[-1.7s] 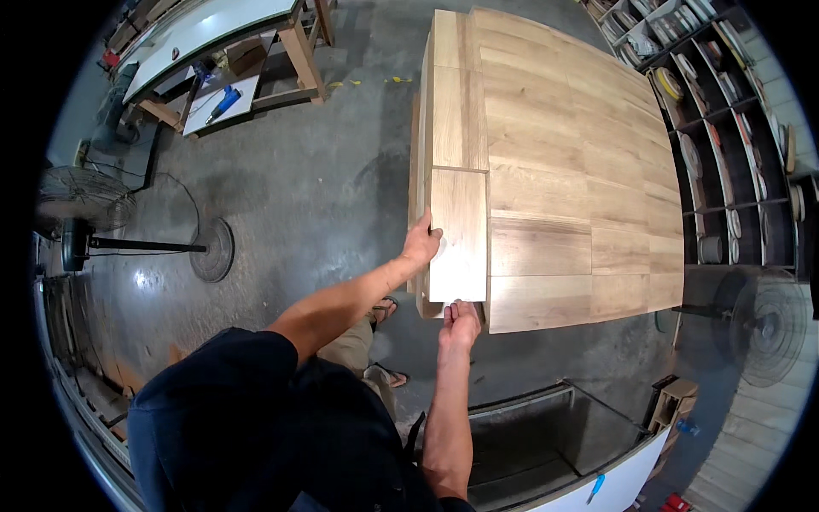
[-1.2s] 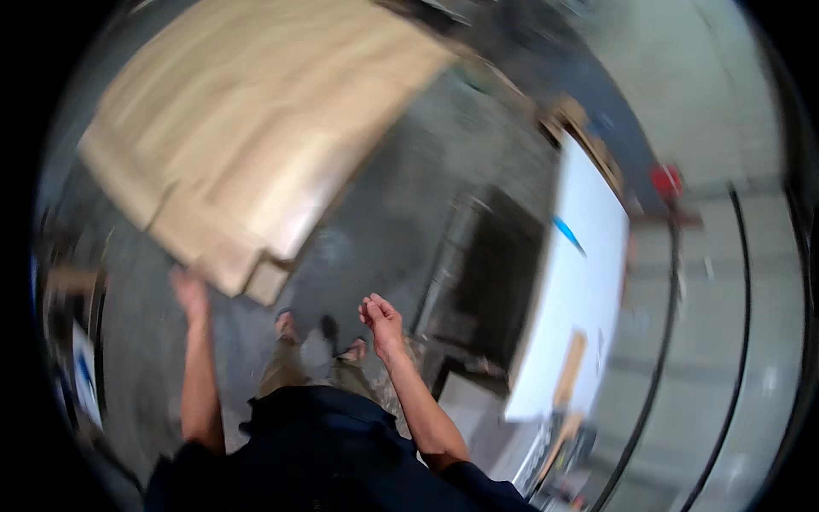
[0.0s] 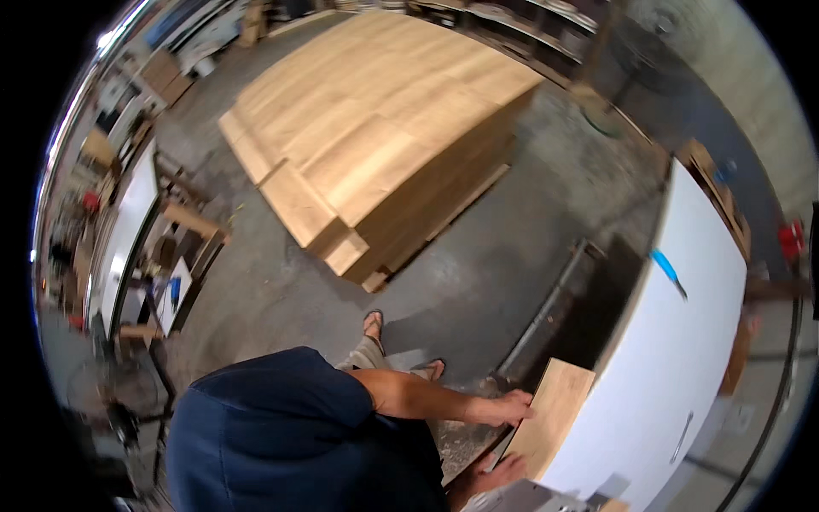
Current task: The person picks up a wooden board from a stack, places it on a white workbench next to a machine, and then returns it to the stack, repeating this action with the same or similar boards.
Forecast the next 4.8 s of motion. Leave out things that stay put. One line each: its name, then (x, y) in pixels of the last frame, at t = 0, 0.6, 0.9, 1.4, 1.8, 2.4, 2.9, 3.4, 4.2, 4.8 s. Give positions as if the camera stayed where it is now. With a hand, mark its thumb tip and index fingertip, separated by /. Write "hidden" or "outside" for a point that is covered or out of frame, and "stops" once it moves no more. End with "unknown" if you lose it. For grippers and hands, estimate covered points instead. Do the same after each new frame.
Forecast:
light wooden board: (550, 417) (313, 250) (299, 208) (296, 203) (292, 200) (292, 200) (292, 200) (292, 200) hidden hidden
light wooden board: (614, 506) (614, 506) (614, 506) (614, 506) (614, 506) (640, 441) (596, 364) (315, 243) (290, 199) (296, 199)
left hand: (537, 412)/(540, 410) (322, 259)/(329, 255) (312, 230)/(309, 223) (308, 222)/(297, 217) (295, 229)/(280, 215) (426, 325)/(433, 310) (475, 359)/(479, 353) (333, 266)/(336, 260) (307, 221)/(294, 216) (271, 198)/(281, 202)
right hand: (496, 454)/(519, 456) (380, 292)/(385, 289) (361, 248)/(365, 248) (344, 238)/(345, 236) (466, 316)/(469, 312) (623, 465)/(616, 449) (580, 408)/(581, 395) (380, 291)/(381, 282) (332, 245)/(332, 248) (394, 279)/(395, 280)

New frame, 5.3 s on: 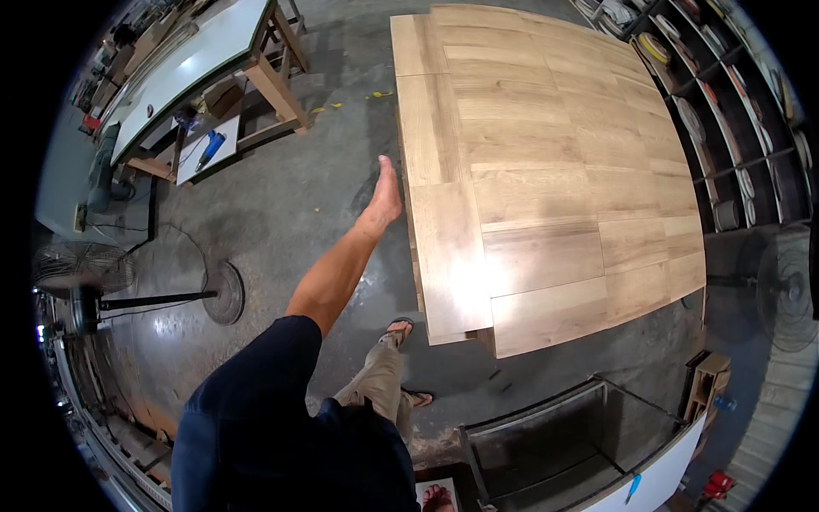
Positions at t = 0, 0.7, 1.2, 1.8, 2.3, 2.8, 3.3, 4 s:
left hand: (392, 153)/(421, 163) (372, 310)/(369, 317) (511, 377)/(503, 380) outside outside outside outside (566, 511)/outside
right hand: (448, 491)/(440, 486) outside outside outside outside outside outside outside

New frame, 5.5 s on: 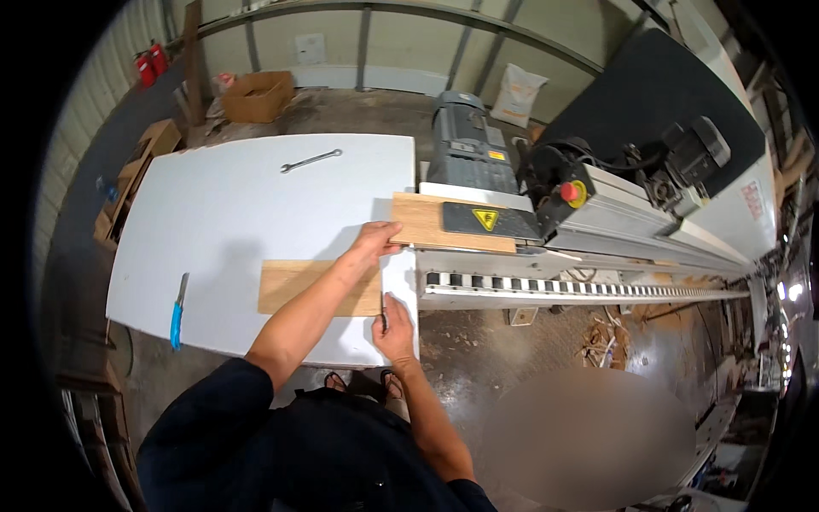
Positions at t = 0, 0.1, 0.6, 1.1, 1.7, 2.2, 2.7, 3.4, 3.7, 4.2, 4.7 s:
light wooden board: (307, 284) (307, 284) (307, 284) (293, 321) hidden hidden hidden hidden hidden hidden hidden
light wooden board: (442, 224) (437, 224) (319, 278) (319, 282) (315, 287) (314, 292) (305, 308) stops
light wooden board: hidden hidden hidden hidden hidden (428, 282) (428, 282) (385, 250) (340, 274) (224, 353) (243, 340)
left hand: (401, 224)/(401, 230) (396, 227)/(396, 230) (269, 284)/(273, 288) (285, 316)/(270, 281) (278, 306)/(265, 286) (270, 308)/(265, 298) (291, 279)/(278, 263) (401, 236)/(396, 243) (369, 243)/(375, 243) (285, 274)/(289, 274) (287, 301)/(269, 281)
right hand: (383, 318)/(389, 294) (379, 319)/(386, 297) (382, 318)/(394, 292) (386, 316)/(393, 301) (388, 309)/(394, 306) (388, 304)/(390, 314) (397, 307)/(397, 304) (394, 312)/(392, 308) (411, 300)/(416, 292) (409, 281)/(410, 274) (391, 296)/(396, 289)

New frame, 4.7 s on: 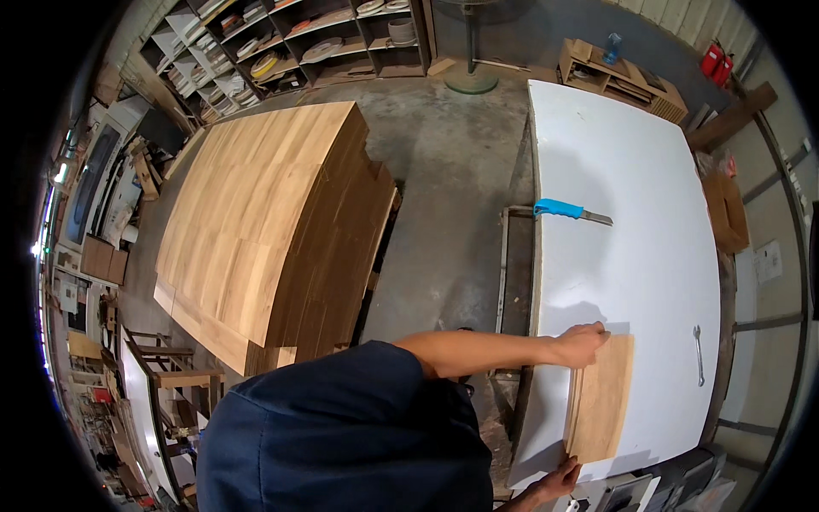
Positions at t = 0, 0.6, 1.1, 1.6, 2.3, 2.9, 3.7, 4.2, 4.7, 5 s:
light wooden board: (603, 398) (642, 419) (634, 426) (636, 475) outside outside (600, 405) (355, 476) (179, 456) (153, 437)
left hand: (589, 357)/(609, 333) (576, 352)/(603, 337) (595, 346)/(596, 327) (592, 320)/(587, 318) (582, 326)/(591, 325) (578, 320)/(590, 320) (562, 348)/(576, 341) (443, 390)/(461, 363) (313, 409)/(314, 392) (268, 413)/(269, 404)
right hand: (577, 459)/(579, 456) (566, 455)/(588, 459) (586, 456)/(577, 451) (590, 415)/(579, 418) (561, 446)/(582, 456) (563, 445)/(589, 456) (561, 463)/(573, 459) (546, 462)/(572, 449) (422, 429)/(443, 399) (336, 412)/(341, 392)

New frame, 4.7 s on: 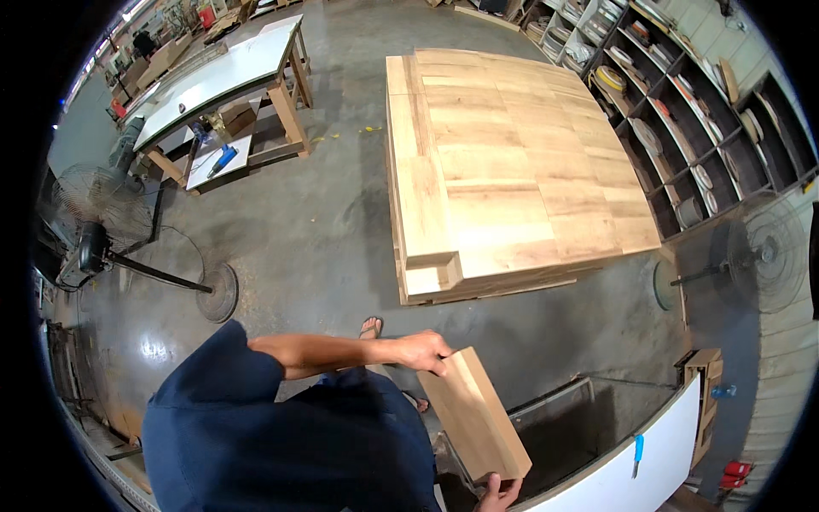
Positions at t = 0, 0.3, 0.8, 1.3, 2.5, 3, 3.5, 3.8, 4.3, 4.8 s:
light wooden board: (473, 415) (410, 323) (386, 269) (431, 238) (432, 170) (438, 178) (451, 155) (470, 137) (480, 162) (481, 160)
left hand: (442, 374)/(457, 363) (383, 306)/(389, 298) (361, 269)/(364, 262) (387, 241)/(382, 234) (381, 188)/(381, 188) (393, 183)/(394, 185) (414, 166)/(405, 162) (444, 147)/(436, 141) (458, 162)/(455, 153) (460, 160)/(453, 159)
right hand: (495, 475)/(517, 468) (465, 404)/(480, 394) (462, 342)/(470, 335) (479, 322)/(482, 316) (461, 265)/(458, 268) (433, 284)/(432, 287) (435, 261)/(426, 273) (458, 238)/(448, 253) (474, 249)/(469, 262) (473, 250)/(465, 259)

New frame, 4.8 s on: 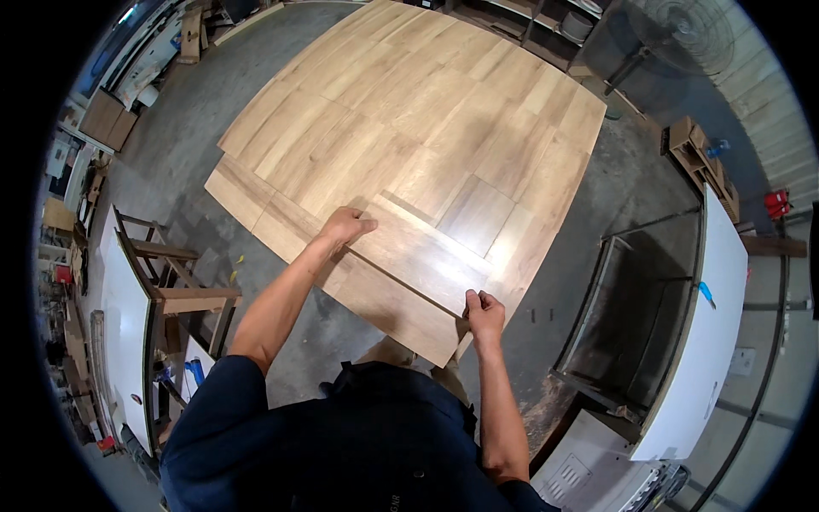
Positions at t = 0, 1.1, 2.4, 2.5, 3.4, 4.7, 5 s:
light wooden board: (421, 252) (420, 257) (541, 318) (541, 318) hidden hidden hidden
light wooden board: hidden hidden (675, 476) (675, 476) (694, 441) (677, 414) (677, 409)
left hand: (377, 224)/(366, 222) (381, 219)/(369, 214) (589, 391)/(589, 379) (595, 390)/(595, 379) (682, 402)/(679, 401) (665, 414)/(677, 404) (666, 411)/(678, 402)
right hand: (472, 292)/(471, 302) (477, 287)/(475, 299) (620, 430)/(618, 425) (623, 434)/(621, 429) (669, 424)/(669, 419) (634, 461)/(633, 457) (631, 464)/(630, 460)

